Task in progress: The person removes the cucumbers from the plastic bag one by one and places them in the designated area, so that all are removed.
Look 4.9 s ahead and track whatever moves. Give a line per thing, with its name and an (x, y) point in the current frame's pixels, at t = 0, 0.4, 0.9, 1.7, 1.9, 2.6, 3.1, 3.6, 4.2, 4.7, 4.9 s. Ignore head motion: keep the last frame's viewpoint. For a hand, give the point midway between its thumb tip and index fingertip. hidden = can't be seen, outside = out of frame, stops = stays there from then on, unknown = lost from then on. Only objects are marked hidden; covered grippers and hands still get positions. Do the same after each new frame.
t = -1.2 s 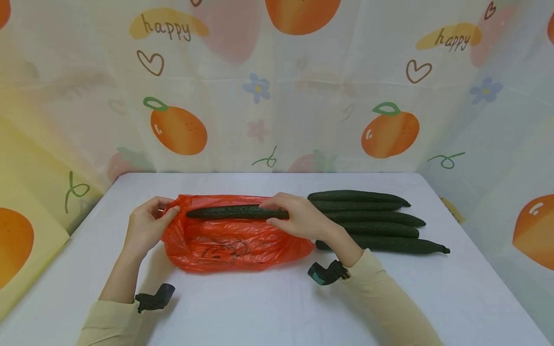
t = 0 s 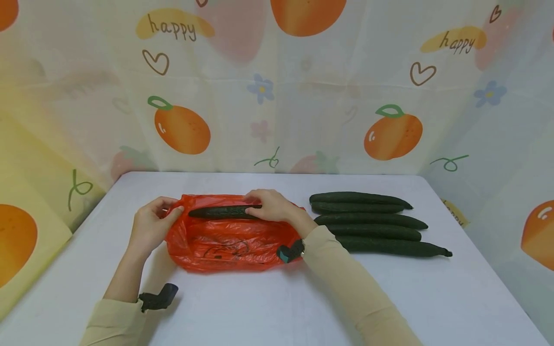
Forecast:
long dark green cucumber: (242, 211) (242, 211) (242, 211) (240, 211) (239, 211) (235, 214) (222, 219) (214, 226) (246, 229) (291, 224) (305, 223)
right hand: (239, 205) (242, 205) (243, 208) (243, 210) (243, 210) (244, 212) (232, 217) (228, 221) (267, 222) (304, 222) (315, 223)

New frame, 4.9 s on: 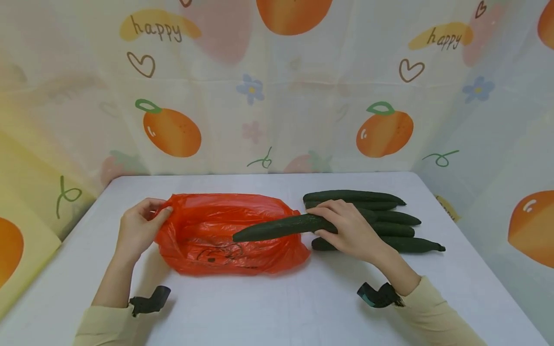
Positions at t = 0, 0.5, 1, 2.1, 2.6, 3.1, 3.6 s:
long dark green cucumber: (297, 224) (334, 231) (356, 242) (380, 255) (380, 255) (380, 257) hidden
right hand: (308, 223) (338, 230) (359, 243) (377, 254) stops

